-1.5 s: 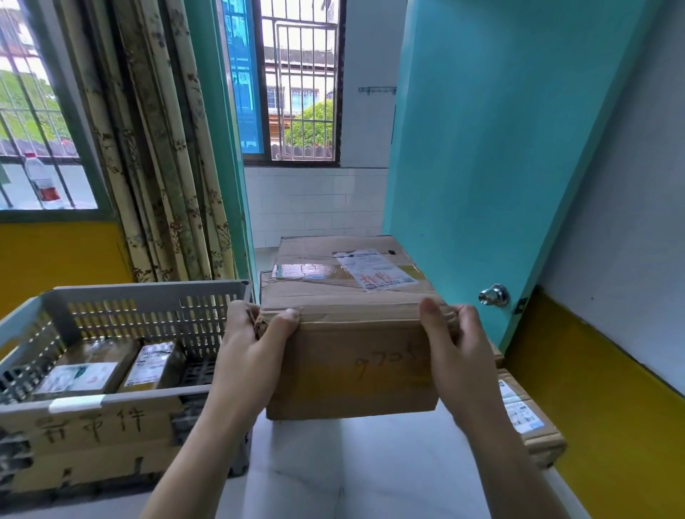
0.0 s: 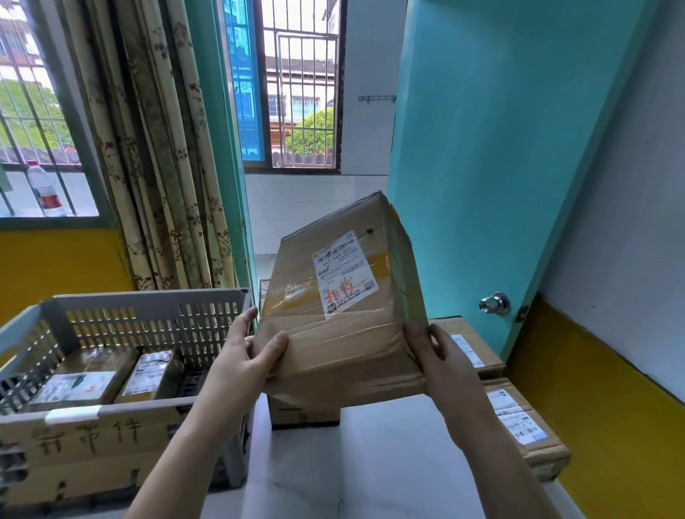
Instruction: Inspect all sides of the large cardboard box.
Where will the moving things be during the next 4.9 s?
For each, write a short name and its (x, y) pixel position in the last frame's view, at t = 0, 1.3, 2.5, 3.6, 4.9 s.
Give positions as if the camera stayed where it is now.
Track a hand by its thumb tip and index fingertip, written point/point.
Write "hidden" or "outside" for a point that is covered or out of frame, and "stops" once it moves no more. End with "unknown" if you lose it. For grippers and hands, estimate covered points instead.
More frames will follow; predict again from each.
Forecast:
large cardboard box with yellow tape: (342, 305) (353, 316) (360, 351) (361, 315) (371, 305)
left hand: (287, 330)/(264, 303) (328, 324)/(308, 323) (345, 316)/(328, 279) (314, 276)/(314, 295) (350, 311)/(322, 271)
right hand: (414, 321)/(403, 320) (382, 330)/(384, 330) (387, 306)/(410, 294) (418, 285)/(409, 292) (401, 305)/(414, 281)

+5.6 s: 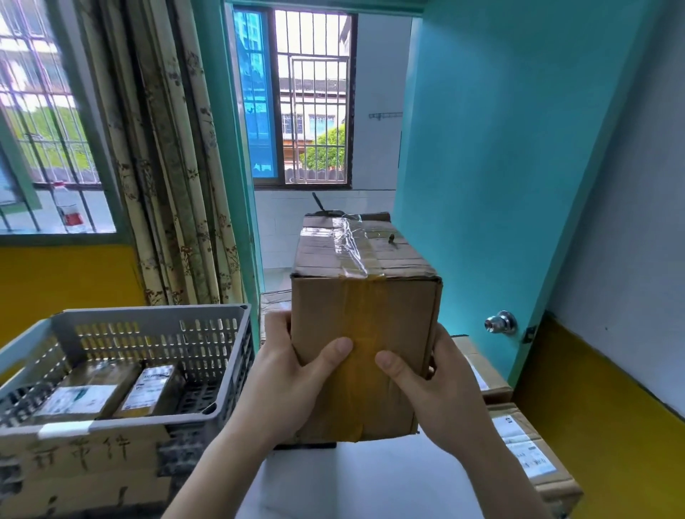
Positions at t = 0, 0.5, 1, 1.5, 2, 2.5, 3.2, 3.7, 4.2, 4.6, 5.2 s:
large cardboard box with yellow tape: (364, 321) (362, 344) (301, 318) (313, 332) (331, 367) (348, 385) (343, 370) (343, 361) (357, 348) (359, 332) (368, 295)
left hand: (346, 344)/(309, 323) (344, 376)/(306, 306) (270, 362)/(259, 318) (279, 390)/(272, 333) (307, 397)/(284, 333) (318, 377)/(293, 359) (319, 368)/(313, 331) (296, 331)/(321, 324) (321, 331)/(333, 320) (248, 296)/(319, 294) (301, 310)/(297, 278)
right hand: (380, 351)/(404, 309) (424, 318)/(395, 316) (342, 343)/(353, 332) (331, 367)/(341, 356) (346, 367)/(385, 333) (365, 356)/(398, 325) (394, 313)/(396, 307) (390, 350)/(397, 334) (400, 345)/(411, 325) (437, 324)/(414, 317) (452, 303)/(439, 294)

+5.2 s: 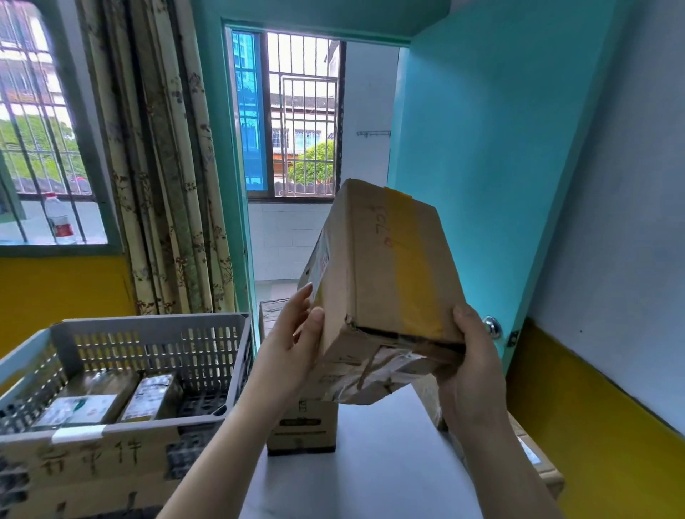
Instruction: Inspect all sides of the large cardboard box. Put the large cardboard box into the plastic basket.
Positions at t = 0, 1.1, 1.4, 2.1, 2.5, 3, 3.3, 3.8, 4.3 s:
large cardboard box with yellow tape: (380, 294) (340, 335) (315, 322) (150, 300) (114, 322) (97, 352) (96, 371) (89, 390) (89, 395)
left hand: (321, 308)/(314, 282) (294, 300)/(251, 286) (260, 302)/(236, 295) (58, 290)/(64, 280) (38, 300)/(23, 284) (45, 331)/(25, 312) (49, 350)/(36, 326) (52, 372)/(42, 356) (54, 373)/(41, 359)
right hand: (453, 300)/(441, 293) (393, 311)/(397, 287) (375, 293)/(387, 282) (176, 267)/(196, 263) (159, 279)/(156, 277) (105, 324)/(130, 306) (101, 345)/(127, 329) (84, 374)/(118, 349) (83, 378)/(122, 352)

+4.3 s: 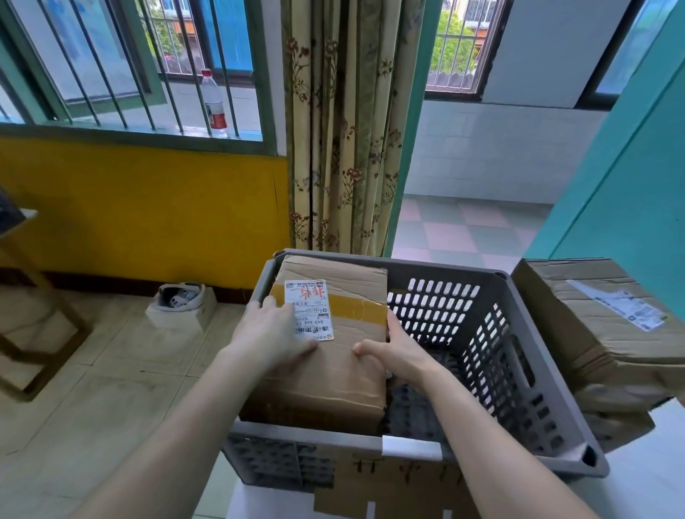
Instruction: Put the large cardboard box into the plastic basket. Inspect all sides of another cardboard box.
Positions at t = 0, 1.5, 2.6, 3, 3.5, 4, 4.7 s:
large cardboard box with yellow tape: (323, 345) (305, 327) stops
cardboard box with torn white label: (608, 327) (608, 327) (578, 324) (644, 306) outside outside outside
left hand: (321, 335)/(291, 307) (428, 316)/(405, 289) (607, 333)/(558, 326) outside/(650, 311) outside outside outside
right hand: (352, 346)/(370, 309) (503, 320)/(505, 299) outside/(664, 340) outside outside outside outside

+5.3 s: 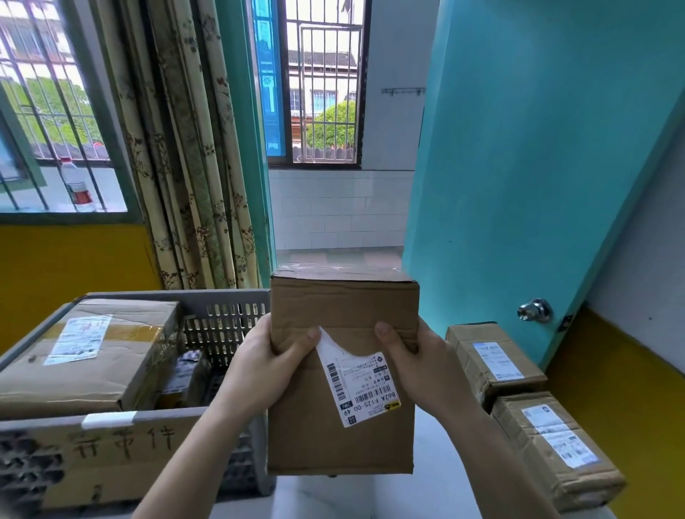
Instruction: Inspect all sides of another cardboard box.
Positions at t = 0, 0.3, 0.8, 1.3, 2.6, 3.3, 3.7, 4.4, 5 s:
cardboard box with torn white label: (342, 371) (343, 371) (347, 353) (358, 329) (358, 327) (348, 327) (349, 336) (346, 357) (353, 338)
left hand: (314, 323)/(304, 319) (310, 314)/(296, 316) (294, 300)/(292, 302) (318, 311)/(306, 311) (327, 323)/(306, 293) (324, 309)/(299, 305) (322, 304)/(297, 295) (321, 310)/(313, 299) (308, 287)/(296, 309)
right hand: (384, 321)/(382, 311) (383, 310)/(389, 308) (403, 291)/(399, 317) (398, 301)/(398, 315) (399, 317)/(397, 320) (390, 317)/(393, 326) (390, 315)/(403, 315) (385, 312)/(399, 323) (402, 289)/(407, 312)

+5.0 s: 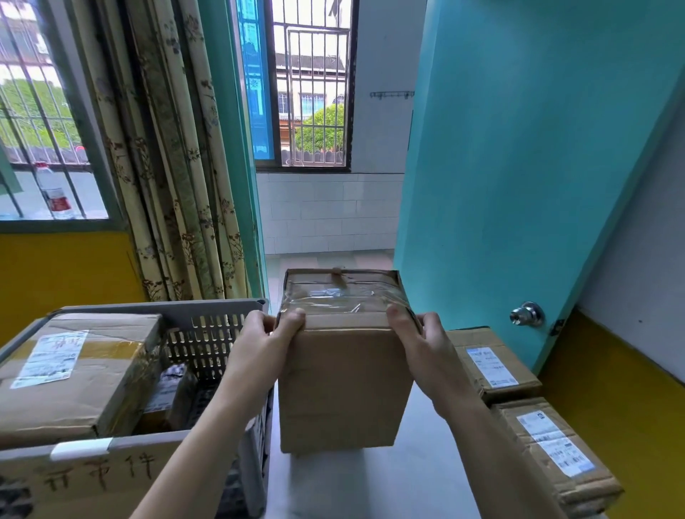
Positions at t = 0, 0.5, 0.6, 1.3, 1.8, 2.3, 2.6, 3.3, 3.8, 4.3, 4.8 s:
cardboard box with torn white label: (345, 356) (353, 346) (353, 345) (352, 355) (355, 358) (351, 340) (349, 330) (363, 314) (365, 311) (366, 328) (358, 348)
left hand: (297, 301)/(284, 324) (319, 331)/(305, 316) (319, 332)/(300, 324) (320, 321)/(309, 323) (317, 307)/(306, 319) (327, 327)/(291, 304) (310, 325)/(290, 305) (335, 315)/(339, 341) (351, 353)/(336, 321) (349, 333)/(329, 313) (340, 310)/(310, 318)
right hand: (396, 301)/(401, 325) (390, 319)/(393, 324) (387, 328)/(392, 328) (389, 315)/(390, 321) (405, 318)/(413, 337) (393, 323)/(408, 328) (416, 318)/(401, 315) (383, 332)/(415, 309) (384, 351)/(408, 308) (387, 327)/(406, 331) (381, 342)/(401, 314)

